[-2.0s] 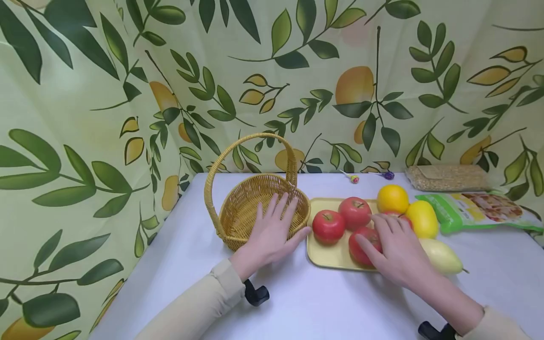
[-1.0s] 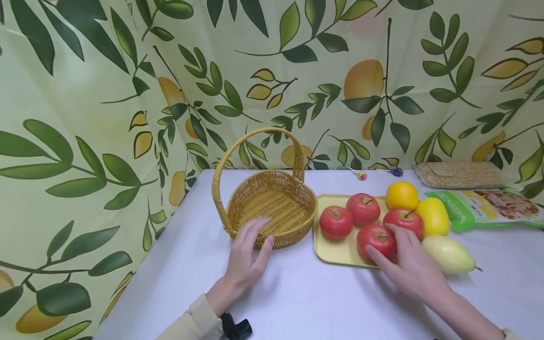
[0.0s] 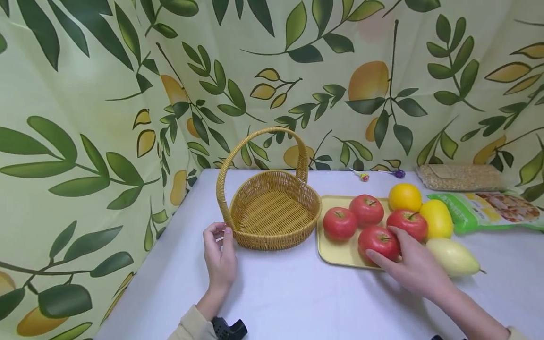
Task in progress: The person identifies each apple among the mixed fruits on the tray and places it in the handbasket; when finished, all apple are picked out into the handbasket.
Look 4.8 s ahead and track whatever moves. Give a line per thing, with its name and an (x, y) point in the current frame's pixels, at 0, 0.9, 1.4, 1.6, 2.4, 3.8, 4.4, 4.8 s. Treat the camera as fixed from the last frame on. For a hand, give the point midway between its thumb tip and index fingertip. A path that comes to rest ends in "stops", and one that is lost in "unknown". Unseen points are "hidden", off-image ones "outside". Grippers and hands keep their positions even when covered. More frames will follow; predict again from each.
red apple: (377, 245) (376, 246) (372, 232) (362, 228) (326, 212) (296, 189) (290, 188) (281, 186)
left hand: (227, 229) (230, 217) (231, 219) (232, 221) stops
right hand: (385, 241) (385, 243) (379, 228) (370, 224) (331, 207) (302, 184) (293, 185) (284, 184)

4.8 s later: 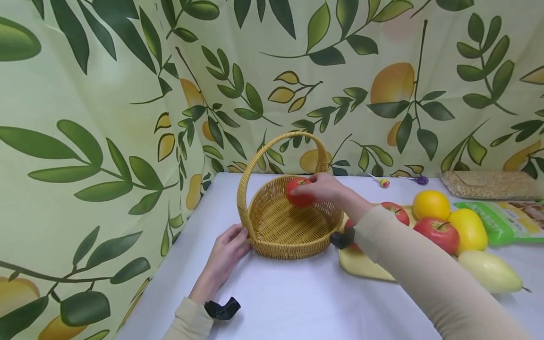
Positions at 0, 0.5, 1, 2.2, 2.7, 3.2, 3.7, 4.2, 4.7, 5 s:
right hand: (303, 189) (297, 191) (297, 191) (302, 191) (309, 194) (320, 198) (346, 208) (366, 219) (369, 221) (361, 224)

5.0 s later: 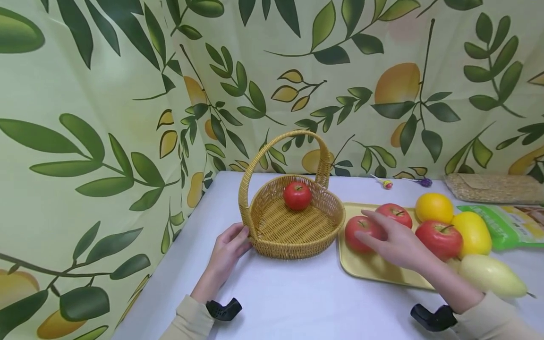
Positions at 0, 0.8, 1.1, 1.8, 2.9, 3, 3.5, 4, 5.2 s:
red apple: (362, 233) (362, 239) (362, 239) (367, 231) (329, 208) (323, 210) (306, 213) (299, 206) (277, 204)
right hand: (363, 225) (362, 235) (361, 235) (372, 225) (332, 203) (327, 204) (308, 207) (301, 201) (276, 202)

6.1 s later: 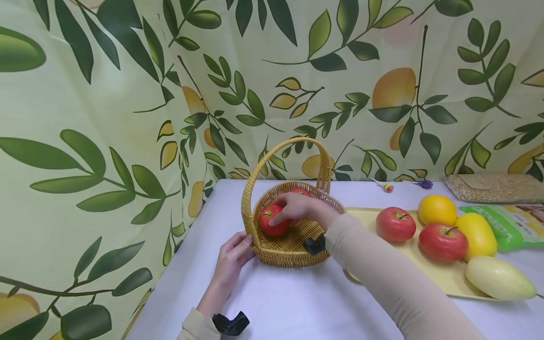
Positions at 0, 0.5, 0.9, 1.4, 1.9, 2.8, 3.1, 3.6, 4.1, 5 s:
right hand: (272, 216) (275, 214) (282, 209) (302, 210) (340, 212) (397, 219) (408, 217) (409, 220) (403, 217) (393, 223)

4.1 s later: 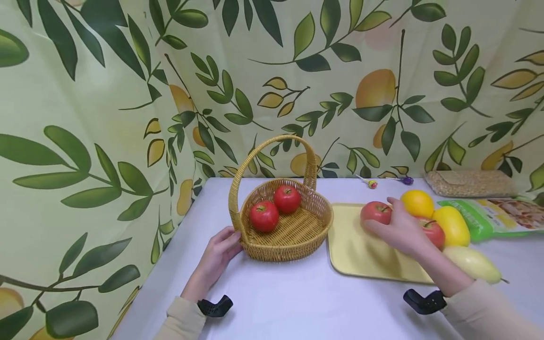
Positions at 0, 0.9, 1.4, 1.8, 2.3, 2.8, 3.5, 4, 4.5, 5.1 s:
red apple: (377, 218) (369, 220) (365, 221) (361, 219) (353, 209) (346, 200) (328, 200) (320, 205) (311, 208) (299, 215)
right hand: (385, 211) (375, 218) (374, 220) (370, 216) (366, 205) (361, 197) (338, 196) (330, 201) (319, 205) (306, 211)

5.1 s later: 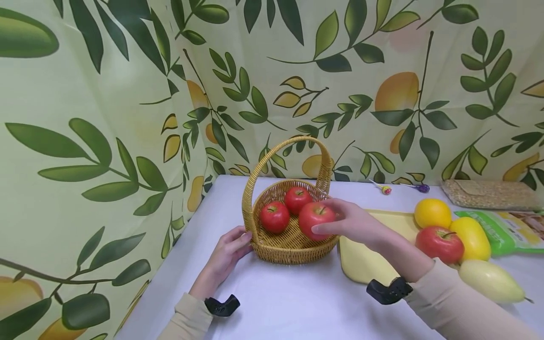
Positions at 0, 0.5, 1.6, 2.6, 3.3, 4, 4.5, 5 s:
red apple: (317, 221) (312, 225) (297, 229) (289, 233) (287, 234) (283, 234) stops
right hand: (320, 215) (313, 220) (297, 225) (288, 232) (285, 232) (282, 233) stops

